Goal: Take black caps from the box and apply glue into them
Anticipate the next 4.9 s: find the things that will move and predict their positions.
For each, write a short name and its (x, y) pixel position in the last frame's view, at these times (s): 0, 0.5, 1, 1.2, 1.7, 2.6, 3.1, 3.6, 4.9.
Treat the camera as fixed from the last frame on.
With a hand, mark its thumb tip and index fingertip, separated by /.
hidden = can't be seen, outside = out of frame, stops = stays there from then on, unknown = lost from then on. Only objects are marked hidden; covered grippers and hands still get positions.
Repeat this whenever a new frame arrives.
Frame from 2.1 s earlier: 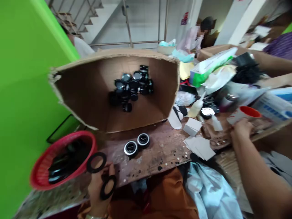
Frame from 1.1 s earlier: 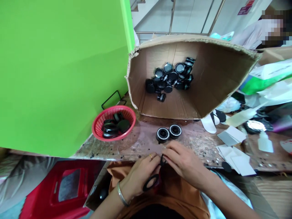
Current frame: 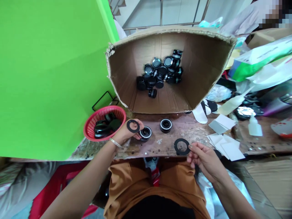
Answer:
flat black ring: (182, 147) (169, 144) (161, 141) (160, 141) (160, 140) (160, 140) (161, 141) (159, 142) (115, 114)
flat black ring: (133, 126) (143, 150) (141, 149) (141, 149) (141, 149) (143, 146) (144, 145) (145, 142) (145, 154)
round black cap: (146, 133) (161, 141) (161, 141) (161, 141) (161, 141) (160, 141) (161, 143) (159, 144) (115, 116)
left hand: (147, 126)/(144, 127) (158, 143)/(155, 143) (154, 141)/(153, 144) (154, 141)/(153, 144) (154, 141)/(153, 143) (155, 139)/(153, 141) (156, 140)/(156, 137) (159, 135)/(156, 136) (155, 147)/(155, 141)
right hand: (189, 145)/(192, 150) (175, 141)/(177, 143) (166, 137)/(167, 136) (165, 138)/(167, 137) (165, 138)/(166, 136) (166, 138)/(167, 142) (164, 137)/(168, 140) (164, 135)/(167, 139) (149, 148)/(141, 148)

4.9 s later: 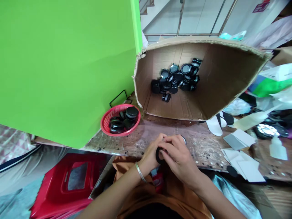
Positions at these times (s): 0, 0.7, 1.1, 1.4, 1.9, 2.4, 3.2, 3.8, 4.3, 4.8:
flat black ring: (159, 155) (176, 167) (199, 153) (201, 155) (178, 151) (174, 150) stops
round black cap: (183, 140) (183, 140) (182, 144) (169, 141) (175, 150) (172, 151) stops
left hand: (169, 150)/(169, 144) (165, 136)/(166, 138) (183, 142)/(187, 144) (166, 136)/(163, 136) (167, 148)/(167, 151) stops
right hand: (166, 150)/(159, 148) (189, 174)/(186, 175) (208, 156)/(209, 158) (212, 155)/(210, 159) (186, 147)/(185, 147) (179, 145)/(180, 146) stops

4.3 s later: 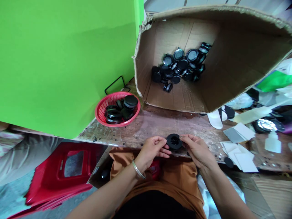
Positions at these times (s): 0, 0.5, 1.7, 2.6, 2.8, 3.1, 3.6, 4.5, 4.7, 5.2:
round black cap: (174, 143) (173, 143) (170, 143) (129, 101) stops
round black cap: (168, 87) (168, 87) (168, 87) (169, 85) (168, 84) (164, 111) (160, 134) (163, 139) stops
round black cap: hidden hidden hidden hidden hidden hidden (163, 75) (155, 121) (155, 121) (156, 124)
round black cap: hidden hidden hidden hidden hidden hidden hidden (151, 69) (153, 72) (167, 114)
left hand: (168, 140)/(166, 143) (167, 141)/(167, 142) (170, 137)/(167, 135) (172, 89)/(164, 80) (170, 89)/(167, 82) (159, 116)/(169, 107) (160, 144)/(159, 123) (156, 133)/(150, 117) (153, 130)/(150, 116) (154, 129)/(153, 118)
right hand: (179, 136)/(180, 138) (179, 136)/(181, 140) (177, 135)/(179, 141) (190, 137)/(186, 141) (190, 137)/(186, 141) (189, 129)/(187, 132) (166, 78)/(161, 76) (160, 93)/(154, 92) (156, 78)/(155, 69) (172, 121)/(167, 113)

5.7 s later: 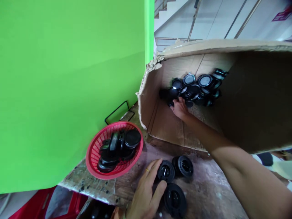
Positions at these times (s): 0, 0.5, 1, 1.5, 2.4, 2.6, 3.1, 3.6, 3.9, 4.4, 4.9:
round black cap: (166, 172) (165, 173) (165, 176) (166, 175) (169, 177) (169, 177) (164, 176) (164, 178) (164, 178) (164, 176) (164, 176)
round black cap: (172, 102) (166, 148) (173, 158) (173, 158) (178, 159) (177, 158) (173, 158) stops
round black cap: hidden (186, 104) (187, 104) (194, 128) (203, 198) (204, 200) (202, 202) stops
round black cap: hidden hidden hidden hidden (164, 93) (164, 93) (164, 93) (165, 94) (166, 95) (187, 138) (196, 161)
left hand: (161, 181)/(160, 161) (161, 180)/(161, 161) (167, 186)/(168, 163) (166, 184)/(169, 163) (184, 154)/(184, 150) (181, 155)/(182, 147) (156, 177)/(156, 158) (158, 184)/(156, 161) (158, 183)/(156, 161) (157, 176)/(158, 160) (158, 176)/(160, 161)
right hand: (172, 106)/(172, 102) (172, 158)/(170, 155) (186, 108)/(183, 104) (196, 133)/(198, 119) outside/(209, 217) (220, 217)/(214, 203) (197, 149)/(192, 142) unknown

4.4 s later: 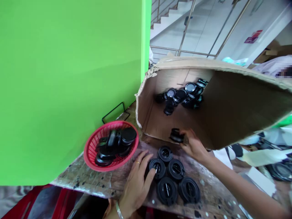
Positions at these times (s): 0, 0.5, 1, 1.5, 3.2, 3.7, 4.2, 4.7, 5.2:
round black cap: (177, 136) (186, 155) stops
round black cap: (169, 109) (169, 109) (174, 115) (199, 172) hidden hidden (202, 174) stops
right hand: (181, 142)/(179, 134) (186, 132)/(179, 128) (173, 118)/(176, 114) (202, 176)/(197, 157) (206, 154)/(206, 147) (221, 158)/(215, 158) (209, 153)/(203, 151) (199, 150)/(199, 147) (196, 143)/(195, 146)

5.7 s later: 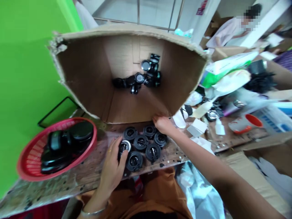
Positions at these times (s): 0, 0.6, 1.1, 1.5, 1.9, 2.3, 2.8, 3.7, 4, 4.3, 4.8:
round black cap: (135, 162) (135, 162) (136, 165) (137, 162) (134, 167) stops
small white glue bottle: (220, 127) (221, 128) (223, 131) (170, 159) (152, 159) (146, 159) (144, 163) (141, 158) (141, 154) (145, 149) (154, 156)
left hand: (125, 151)/(123, 138) (123, 150)/(120, 138) (127, 171)/(123, 160) (142, 170)/(129, 161) (136, 178)/(124, 162) stops
right hand: (154, 119)/(154, 122) (221, 129)/(228, 126) (223, 139)/(228, 135) (176, 164)/(173, 158) (150, 165)/(150, 159) (141, 168)/(142, 160) (136, 174)/(137, 166) (130, 170)/(132, 164) (131, 164)/(134, 160) (137, 158)/(140, 152) (147, 165)/(148, 161)

